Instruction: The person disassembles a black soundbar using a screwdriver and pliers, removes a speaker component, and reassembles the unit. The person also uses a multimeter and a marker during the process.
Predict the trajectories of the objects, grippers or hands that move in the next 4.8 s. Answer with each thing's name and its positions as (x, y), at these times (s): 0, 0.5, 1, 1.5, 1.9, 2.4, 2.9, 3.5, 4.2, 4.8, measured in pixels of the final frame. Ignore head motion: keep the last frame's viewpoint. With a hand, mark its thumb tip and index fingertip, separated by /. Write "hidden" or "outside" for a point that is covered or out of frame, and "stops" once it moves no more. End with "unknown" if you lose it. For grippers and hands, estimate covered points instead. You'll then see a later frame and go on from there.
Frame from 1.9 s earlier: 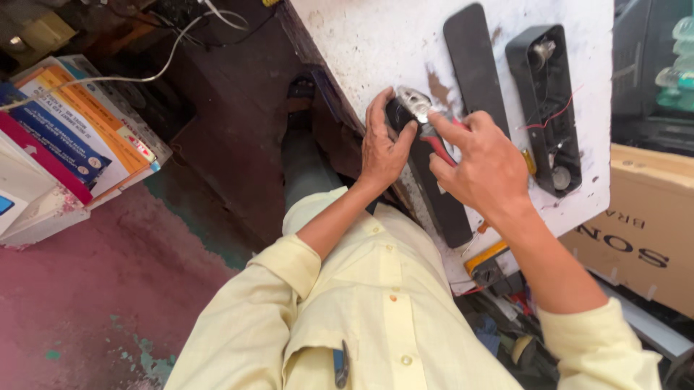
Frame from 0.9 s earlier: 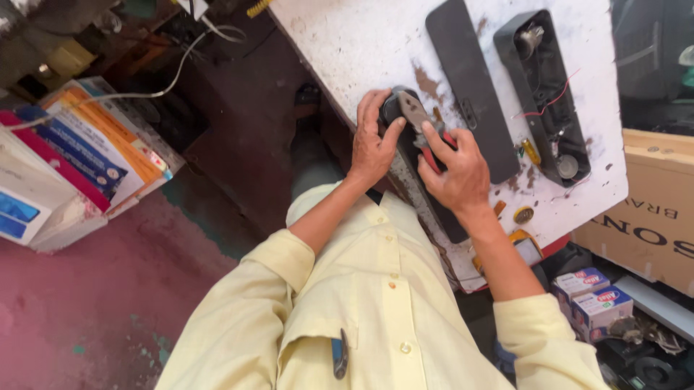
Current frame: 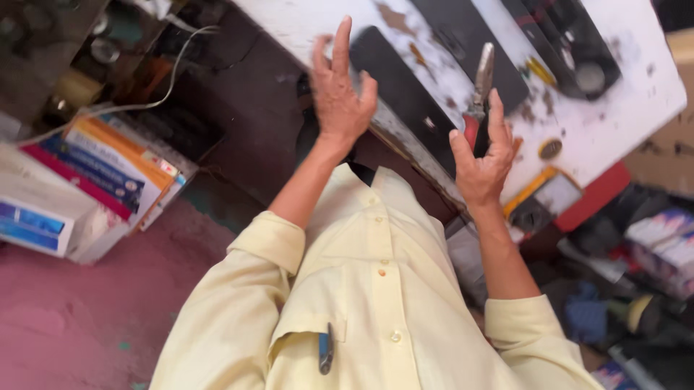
black soundbar: (412, 103) (420, 90) (422, 93) (421, 95) (430, 91) (434, 86) (440, 82) (446, 95) stops
red-handled pliers: (477, 108) (479, 186) (488, 185) (469, 198) (460, 195) (457, 192) (472, 199) (453, 190) (473, 203) (462, 200)
left hand: (366, 74)/(348, 22) (430, 135)/(451, 81) (419, 126)/(463, 83) (417, 118)/(474, 118) (441, 149)/(481, 117) (464, 147)/(506, 135) (466, 146)/(505, 132) (458, 159)/(503, 128) (454, 157)/(502, 127) (451, 154)/(504, 126)
right hand: (454, 138)/(492, 96) (458, 200)/(494, 179) (466, 196)/(504, 181) (444, 198)/(485, 198) (435, 196)/(474, 197) (433, 193)/(468, 192) (448, 197)/(488, 203) (434, 200)/(457, 189) (454, 205)/(481, 206) (440, 201)/(479, 198)

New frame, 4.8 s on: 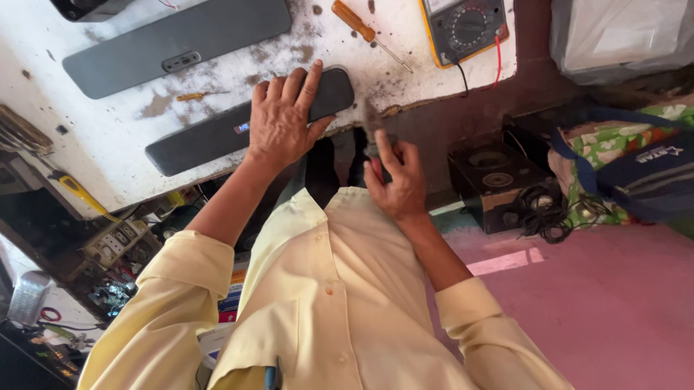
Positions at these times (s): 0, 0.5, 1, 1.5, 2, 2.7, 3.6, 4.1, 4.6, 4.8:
black soundbar: (249, 122) (247, 127) (242, 129) (234, 130) (239, 129) (249, 130) (238, 138) (170, 165) (132, 197) (115, 216)
red-handled pliers: (375, 144) (362, 121) (375, 116) (365, 137) (364, 133) (378, 125) (389, 106) (382, 104) (268, 300) (268, 300)
left hand: (331, 124)/(315, 62) (331, 125)/(313, 66) (329, 126)/(308, 68) (327, 123)/(305, 65) (327, 118)/(306, 64) (261, 150)/(212, 104) (297, 143)/(270, 94) (220, 167)/(139, 130) (214, 177)/(83, 170) (177, 271)/(45, 157)
right hand: (368, 164)/(378, 130) (361, 151)/(361, 107) (367, 144)/(384, 105) (362, 158)/(364, 129) (365, 158)/(366, 124) (372, 147)/(395, 105) (395, 128)/(401, 81) (384, 119)/(388, 70) (132, 246)/(88, 146) (144, 245)/(92, 130)

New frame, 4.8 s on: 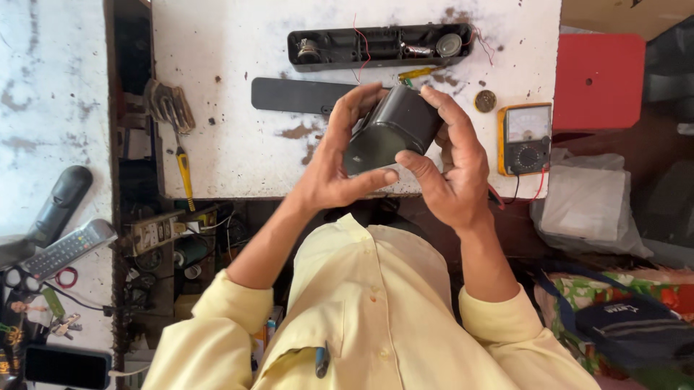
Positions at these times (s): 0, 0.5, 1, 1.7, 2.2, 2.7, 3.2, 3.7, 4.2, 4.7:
black soundbar: (388, 135) (381, 150) (363, 156) (348, 164) (343, 163) (347, 159) (347, 154) (351, 159) (365, 132) (355, 162)
red-handled pliers: (488, 190) (466, 170) (462, 181) (409, 244) (419, 252) (420, 250) (376, 249) (422, 258) (444, 228) (459, 251)
left hand: (395, 181)/(369, 96) (392, 182)/(384, 119) (386, 176)/(379, 119) (376, 178)/(355, 127) (368, 179)/(347, 126) (374, 176)/(355, 119) (375, 180)/(360, 116) (378, 178)/(361, 120) (371, 165)/(350, 117) (369, 171)/(382, 138)
right hand: (396, 156)/(428, 89) (454, 183)/(477, 153) (456, 203)/(471, 155) (421, 275)/(408, 225) (409, 276)/(429, 233) (410, 277)/(433, 230) (386, 281)/(379, 237) (403, 265)/(436, 235) (420, 250)/(467, 210) (435, 270)/(475, 236)

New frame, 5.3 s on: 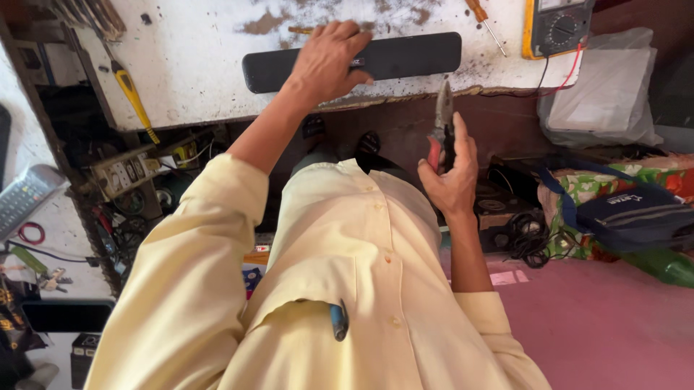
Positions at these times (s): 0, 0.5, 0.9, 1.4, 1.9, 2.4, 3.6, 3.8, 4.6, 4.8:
black soundbar: (352, 62) (348, 61) (344, 63) (340, 68) (344, 65) (342, 70) (336, 64) (333, 66) (337, 56) (338, 57)
red-handled pliers: (442, 130) (399, 110) (389, 108) (367, 83) (264, 84) (258, 106) (445, 81) (451, 83) (457, 99) (481, 91)
left hand: (367, 83)/(365, 34) (321, 90)/(314, 33) (336, 86)/(337, 37) (335, 94)/(334, 45) (332, 77)/(337, 38) (351, 75)/(343, 36) (369, 94)/(362, 28) (386, 88)/(403, 32) (376, 78)/(400, 27) (369, 79)/(398, 27)
right hand: (427, 163)/(458, 117) (392, 140)/(394, 94) (386, 142)/(393, 92) (366, 118)/(366, 65) (297, 119)/(260, 90) (286, 134)/(246, 108) (431, 118)/(452, 68) (436, 117)/(461, 67) (448, 130)/(465, 88) (463, 123)/(496, 76)

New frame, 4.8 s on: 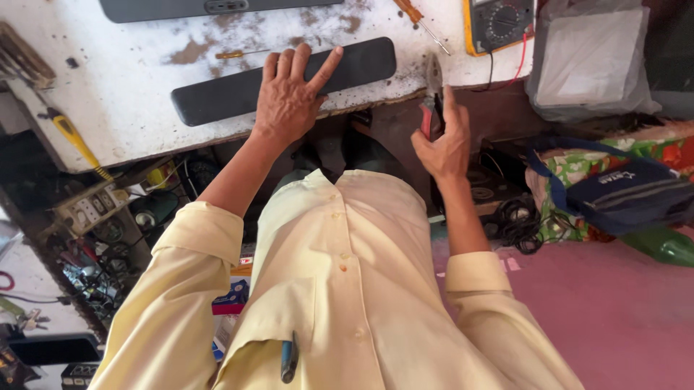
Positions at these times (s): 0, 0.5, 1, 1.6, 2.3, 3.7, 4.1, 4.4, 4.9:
black soundbar: (284, 81) (295, 83) (283, 107) (290, 108) (284, 108) stops
red-handled pliers: (433, 100) (420, 63) (427, 57) stops
small yellow screwdriver: (237, 53) (237, 53) (237, 53) (237, 53) (237, 53) (255, 59) (321, 69) (320, 82) (312, 83)
left hand: (321, 97)/(339, 47) (294, 110)/(268, 66) (274, 109)/(269, 94) (262, 132)/(236, 99) (258, 131)/(234, 90) (257, 130)/(232, 91) (296, 124)/(257, 86) (302, 118)/(271, 89) (300, 118)/(271, 87)
right hand: (420, 132)/(446, 84) (415, 98)/(428, 44) (366, 117)/(368, 69) (368, 106)/(364, 68) (326, 115)/(304, 106) (259, 60)/(260, 53) (321, 63)/(318, 61) (321, 82)/(319, 77) (310, 79)/(310, 79)

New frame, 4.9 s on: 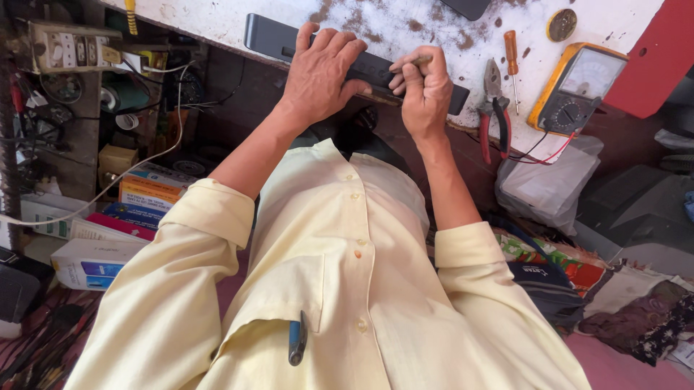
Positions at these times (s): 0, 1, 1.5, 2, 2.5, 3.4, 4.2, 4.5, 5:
small yellow screwdriver: (412, 65) (408, 94) (399, 90) (381, 89) (381, 87) (407, 82) (407, 74) (406, 72) (480, 113)
left hand: (367, 88)/(362, 41) (365, 88)/(360, 33) (366, 88)/(358, 31) (365, 87)/(357, 36) (366, 88)/(357, 37) (367, 89)/(359, 40) (367, 88)/(357, 38) (365, 89)/(355, 39) (293, 65)/(282, 6)
right hand: (408, 60)/(408, 60) (398, 85)/(409, 88) (395, 84)/(403, 85) (383, 89)/(386, 90) (383, 86)/(386, 89) (403, 78)/(412, 80) (405, 73)/(409, 75) (404, 68)/(407, 66) (461, 111)/(473, 94)

